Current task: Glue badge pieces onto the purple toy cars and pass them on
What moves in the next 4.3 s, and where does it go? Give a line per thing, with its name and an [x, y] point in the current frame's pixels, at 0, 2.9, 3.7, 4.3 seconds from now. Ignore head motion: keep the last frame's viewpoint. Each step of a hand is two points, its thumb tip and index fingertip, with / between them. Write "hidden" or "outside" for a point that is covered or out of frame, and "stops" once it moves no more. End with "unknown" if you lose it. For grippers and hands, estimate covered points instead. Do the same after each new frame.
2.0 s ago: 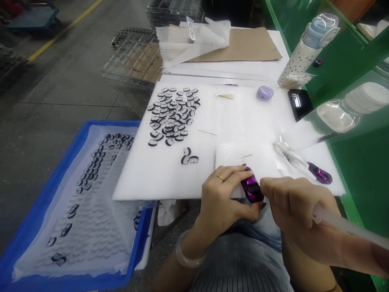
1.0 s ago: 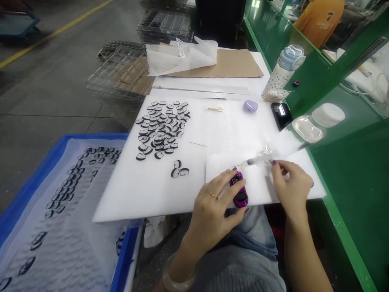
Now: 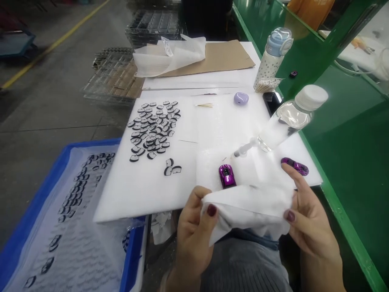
white wiping cloth: [250, 209] [330, 85] [280, 137] [236, 183]
clear bottle with white cap: [295, 114] [288, 106] [272, 101] [272, 101]
small black-edged badge piece: [176, 170] [174, 172] [217, 183] [219, 187]
left hand: [213, 203]/[213, 204] [176, 172]/[176, 169] [218, 185]/[226, 175] [222, 189]/[225, 178]
right hand: [280, 214]/[280, 168] [317, 90]/[322, 75] unknown

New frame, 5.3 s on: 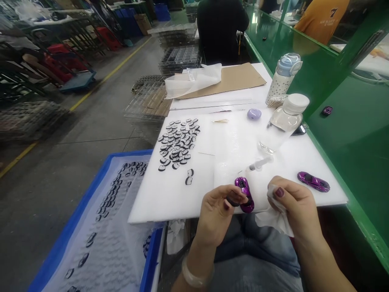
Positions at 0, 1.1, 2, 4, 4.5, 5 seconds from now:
purple toy car: [327, 110] [327, 110] [327, 110] hidden [246, 201] [251, 201]
clear glue syringe: [260, 163] [260, 163] [260, 163] [260, 163] [259, 165] [263, 175]
white wiping cloth: [275, 211] [265, 202] [284, 170] stops
small black-edged badge piece: [233, 200] [246, 200] hidden hidden hidden hidden
left hand: [231, 203]/[239, 192] [239, 198]/[244, 190] [246, 207]/[247, 197] [249, 209]/[243, 188] [252, 219]/[252, 200] [254, 214]/[254, 190]
right hand: [273, 188]/[270, 199] [253, 197]/[254, 203] [288, 165]/[293, 155] unknown

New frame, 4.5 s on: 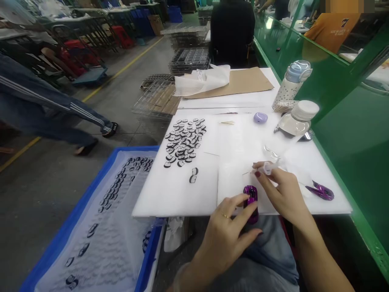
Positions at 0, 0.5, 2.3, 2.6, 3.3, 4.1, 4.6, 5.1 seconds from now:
clear glue syringe: [265, 169] [270, 179] [320, 204] [319, 209] [310, 222] [268, 159] stops
thin metal needle: hidden hidden [245, 174] [245, 174] [245, 174] [245, 174] [251, 182] [277, 198]
left hand: [255, 222]/[256, 203] [257, 217]/[259, 193] [262, 214]/[258, 191] [262, 213]/[258, 191] [267, 214]/[259, 193] [266, 218]/[258, 195] [268, 215]/[256, 197] [269, 218]/[256, 196]
right hand: [260, 172]/[257, 169] [290, 184]/[273, 189] [355, 200]/[308, 220] [305, 205]/[305, 222] [353, 209]/[302, 232] [303, 177]/[298, 179] [261, 184]/[255, 185] [282, 199]/[279, 194]

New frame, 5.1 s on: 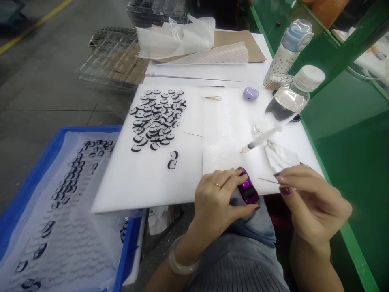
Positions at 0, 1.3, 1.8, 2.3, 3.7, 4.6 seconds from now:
purple toy car: [247, 187] [242, 178] stops
white wiping cloth: [281, 157] [286, 153] hidden hidden [262, 183] [264, 185]
small black-edged badge piece: [172, 164] hidden [176, 170] [175, 166] [247, 191] [250, 186]
thin metal needle: [269, 181] [236, 158] [236, 158] hidden hidden hidden
left hand: [257, 200]/[246, 179] [168, 164]/[168, 161] [178, 173]/[177, 165] [180, 169]/[177, 162] [243, 194]/[245, 184] [243, 190]/[248, 181]
right hand: [275, 182]/[275, 178] [292, 138]/[289, 142] unknown

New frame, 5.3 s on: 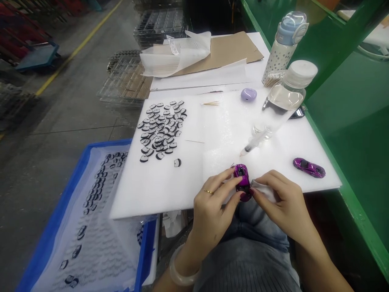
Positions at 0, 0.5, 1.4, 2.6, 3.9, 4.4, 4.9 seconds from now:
white wiping cloth: [263, 190] [262, 192] [261, 190] [276, 159] [282, 156] [255, 187] [266, 180]
left hand: [238, 189]/[243, 177] [239, 189]/[243, 178] [239, 187]/[242, 177] [245, 195]/[246, 186] [243, 203]/[242, 197] [246, 204]/[244, 193] [246, 201]/[245, 193]
right hand: [254, 189]/[253, 188] [254, 188]/[255, 191] [253, 188]/[256, 192] [283, 151]/[279, 144] [280, 140]/[279, 142] [255, 183]/[249, 183] [262, 182]/[255, 181]

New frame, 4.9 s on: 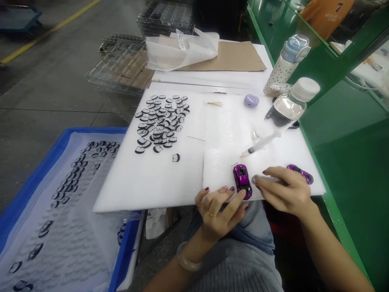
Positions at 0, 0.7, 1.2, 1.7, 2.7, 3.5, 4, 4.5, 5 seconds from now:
purple toy car: [243, 181] [326, 175] [384, 204] stops
purple toy car: [301, 174] [301, 174] [326, 180] [240, 188] [248, 189] [247, 189] [247, 189] [247, 190] [248, 193]
clear glue syringe: [261, 144] [261, 144] [261, 144] [261, 144] [333, 200] [309, 186] [318, 207] [321, 223] [306, 139]
white wiping cloth: [265, 181] [278, 155] [278, 155] [278, 155] [278, 155] [278, 155] [278, 155] [278, 155] hidden
left hand: [244, 200]/[244, 192] [230, 197]/[235, 199] [232, 199]/[238, 201] [235, 202]/[238, 190] [248, 202]/[250, 178] stops
right hand: [261, 182]/[256, 181] [317, 179]/[327, 169] [310, 184]/[322, 171] [258, 160]/[264, 151] [363, 195]/[309, 215] [355, 182]/[299, 198] [315, 215]/[297, 215] [286, 209]/[301, 226] [320, 134]/[278, 164]

